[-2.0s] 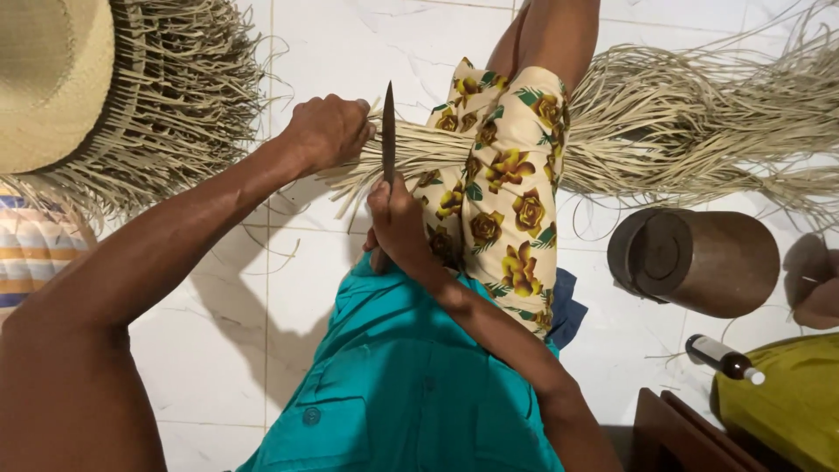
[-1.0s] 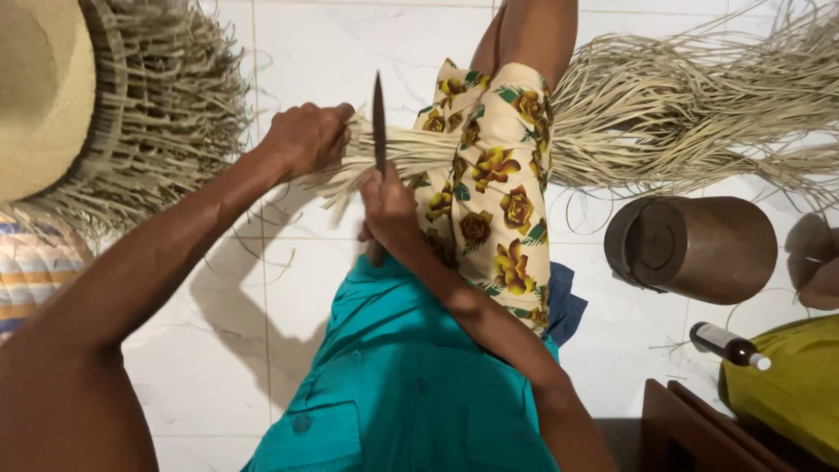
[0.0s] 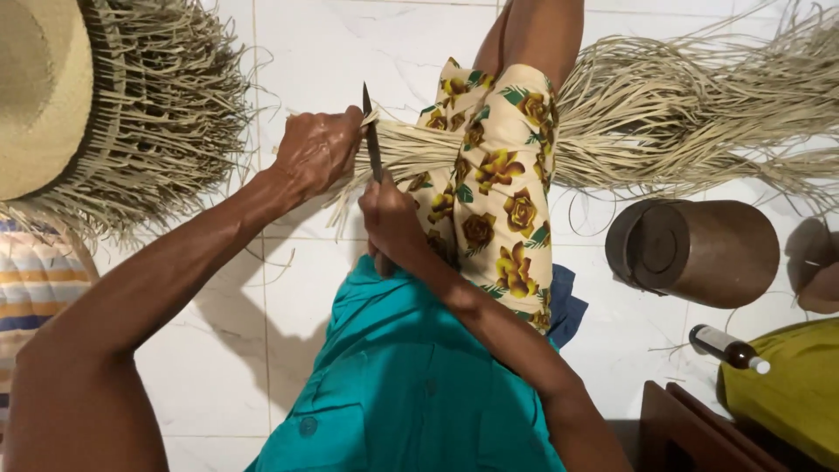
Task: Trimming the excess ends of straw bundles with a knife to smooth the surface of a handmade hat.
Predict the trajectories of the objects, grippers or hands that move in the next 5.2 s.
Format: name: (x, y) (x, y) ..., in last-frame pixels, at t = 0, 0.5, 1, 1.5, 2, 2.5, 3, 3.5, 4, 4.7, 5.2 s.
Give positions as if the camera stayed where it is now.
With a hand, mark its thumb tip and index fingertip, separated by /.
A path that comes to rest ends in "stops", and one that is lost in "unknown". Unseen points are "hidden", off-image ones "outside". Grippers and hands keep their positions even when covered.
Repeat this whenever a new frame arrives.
knife with wooden handle: (376, 170) (375, 177) (372, 157) (445, 173) (423, 181) (386, 198) (379, 196) (369, 177) (372, 189) (369, 151) (372, 166)
left hand: (357, 129)/(350, 130) (353, 133)/(342, 131) (311, 94)/(326, 126) (246, 163)/(241, 163) (344, 151)/(358, 108) (353, 156)/(334, 180) (341, 159)/(333, 165) (346, 156)/(332, 159) (342, 154)/(339, 165) (340, 126)/(339, 127) (356, 142)/(346, 150)
right hand: (371, 187)/(370, 189) (370, 198)/(370, 204) (355, 174)/(357, 176) (428, 184)/(428, 206) (412, 197)/(403, 213) (376, 214)/(371, 225) (372, 217)/(365, 218) (349, 199)/(356, 199) (360, 214)/(366, 218) (347, 173)/(348, 184) (349, 194)/(360, 187)

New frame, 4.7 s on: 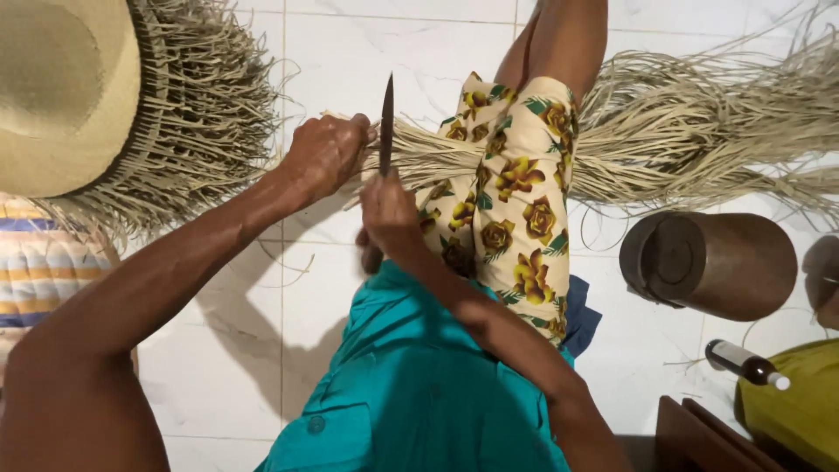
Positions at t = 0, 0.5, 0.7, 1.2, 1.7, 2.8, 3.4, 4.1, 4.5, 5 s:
knife with wooden handle: (384, 165) (386, 179) (398, 148) (412, 202) (387, 189) (419, 201) (406, 207) (400, 203) (393, 189) (398, 187)
bundle of long straw strips: (598, 153) (605, 158) (616, 161) (611, 163) (603, 155) stops
left hand: (357, 141)/(356, 142) (372, 157)/(362, 164) (378, 143)/(372, 169) (383, 177)/(378, 193) (386, 153)/(371, 169) (353, 143)/(378, 98) (365, 177)/(356, 173) (369, 157)/(358, 171) (372, 154)/(354, 169) (378, 140)/(365, 151)
right hand: (363, 186)/(363, 196) (364, 206)/(375, 200) (407, 166)/(393, 183) (400, 219)/(391, 224) (370, 216)/(374, 215) (411, 223)/(393, 217) (409, 222)/(403, 206) (389, 214)/(386, 222) (376, 210)/(386, 207) (376, 208)/(390, 202)

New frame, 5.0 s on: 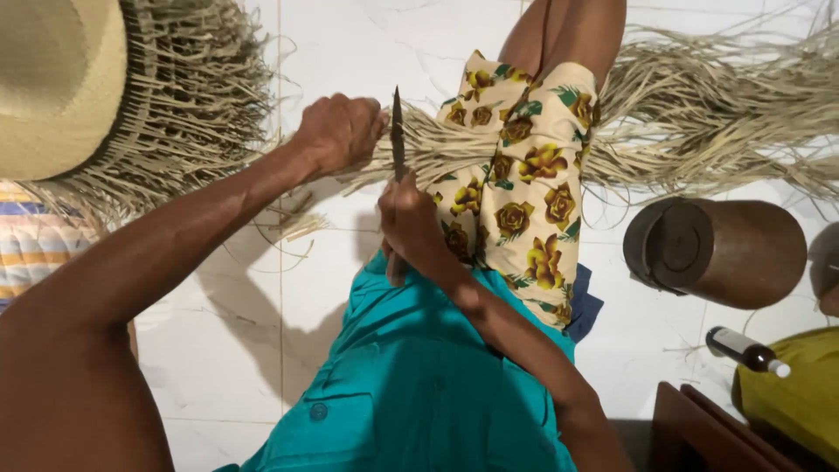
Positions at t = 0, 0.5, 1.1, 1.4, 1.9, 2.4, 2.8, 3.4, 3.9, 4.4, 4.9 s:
knife with wooden handle: (400, 174) (389, 136) (387, 163) (393, 164) (437, 187) (440, 192) (428, 192) (419, 194) (413, 194) (407, 192) (399, 184)
left hand: (380, 125)/(367, 136) (375, 133)/(368, 134) (383, 121)/(366, 126) (325, 90)/(336, 151) (302, 174)/(291, 170) (375, 161)/(377, 151) (370, 169)/(376, 157) (375, 168)/(366, 183) (382, 162)/(367, 185) (380, 169)/(367, 185) (364, 170)/(365, 168)
right hand: (377, 196)/(392, 190) (375, 176)/(370, 191) (367, 181)/(375, 197) (380, 179)/(387, 203) (430, 199)/(420, 216) (433, 208)/(428, 215) (428, 207)/(421, 204) (415, 204)/(415, 206) (414, 205)/(411, 199) (402, 212)/(408, 201) (391, 204)/(399, 176)

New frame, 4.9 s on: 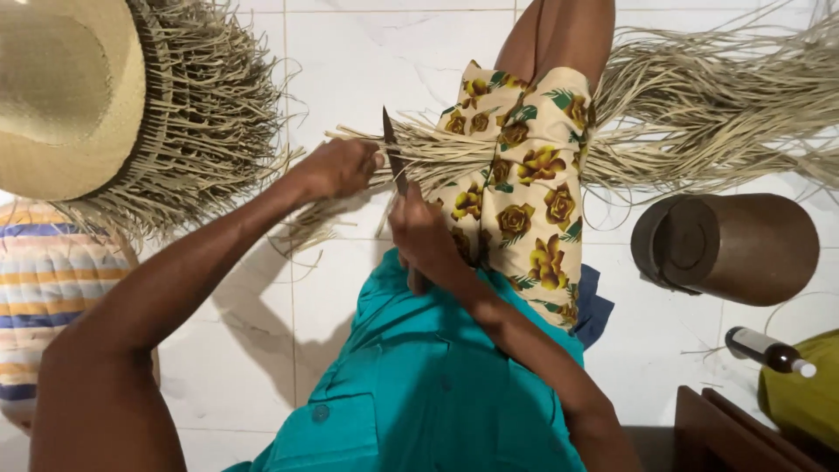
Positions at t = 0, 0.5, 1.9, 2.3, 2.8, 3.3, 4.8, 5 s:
knife with wooden handle: (402, 190) (408, 207) (402, 203) (384, 172) (400, 200) (394, 180) (422, 206) (421, 205)
left hand: (369, 178)/(371, 176) (387, 177)/(377, 182) (385, 168)/(377, 189) (377, 153)/(369, 190) (373, 169)/(371, 169) (393, 171)/(382, 169) (382, 178)/(378, 174) (382, 175)/(376, 192)
right hand: (396, 210)/(402, 183) (397, 225)/(405, 209) (389, 227)/(395, 214) (368, 202)/(375, 190) (389, 217)/(395, 206) (382, 211)/(385, 200) (416, 217)/(421, 203) (416, 216)/(425, 211)

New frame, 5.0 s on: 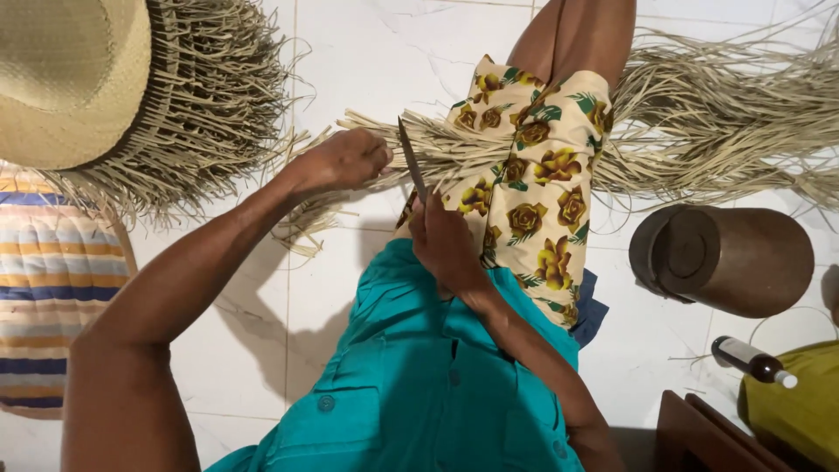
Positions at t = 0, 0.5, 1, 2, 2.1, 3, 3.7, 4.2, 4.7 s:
knife with wooden handle: (422, 198) (400, 182) (399, 201) (429, 191) (437, 196) (538, 171) (516, 139) (498, 184) (413, 193)
bundle of long straw strips: (624, 153) (625, 152) (622, 153) (629, 154) (629, 154) (643, 147) (625, 142) (635, 149) (627, 151)
left hand: (384, 164)/(376, 181) (389, 165)/(382, 158) (373, 154)/(365, 173) (312, 218)/(309, 204) (291, 239)/(294, 225) (452, 90)/(429, 125) (411, 154)/(421, 149) (396, 188)/(397, 169) (390, 150)/(386, 168)
right hand: (417, 209)/(425, 204) (387, 201)/(393, 195) (385, 219)/(390, 213) (415, 202)/(421, 219) (429, 201)/(427, 224) (517, 173)/(522, 150) (484, 147)/(492, 157) (471, 205)/(482, 158) (409, 204)/(410, 198)

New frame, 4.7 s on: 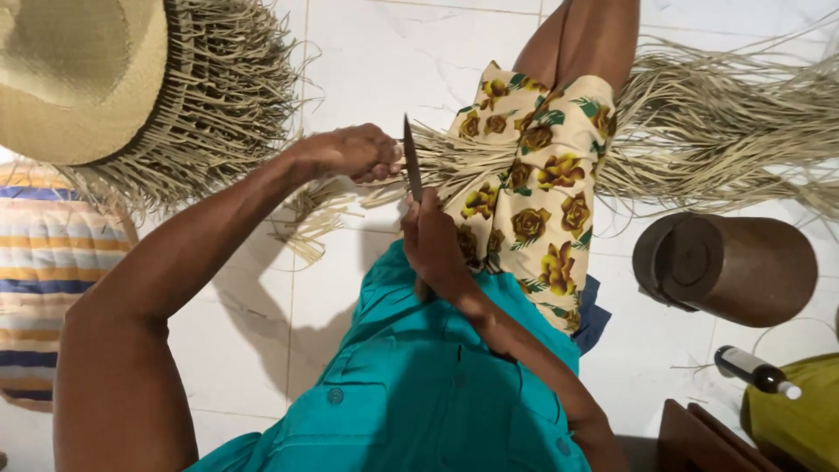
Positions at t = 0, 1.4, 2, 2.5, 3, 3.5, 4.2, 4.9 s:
knife with wooden handle: (417, 197) (406, 164) (413, 193) (407, 182) (404, 166) (443, 191) (434, 198) (428, 197)
left hand: (395, 154)/(391, 172) (384, 168)/(375, 173) (402, 155)/(395, 161) (387, 144)/(380, 139) (394, 183)/(382, 196) (355, 180)/(352, 174) (401, 163)/(404, 138) (392, 156)/(389, 157)
right hand: (413, 207)/(414, 202) (414, 160)/(402, 170) (397, 204)/(413, 180) (398, 195)/(400, 189) (393, 177)/(396, 182) (435, 196)/(426, 208) (425, 201)/(416, 210) (404, 218)/(427, 194)

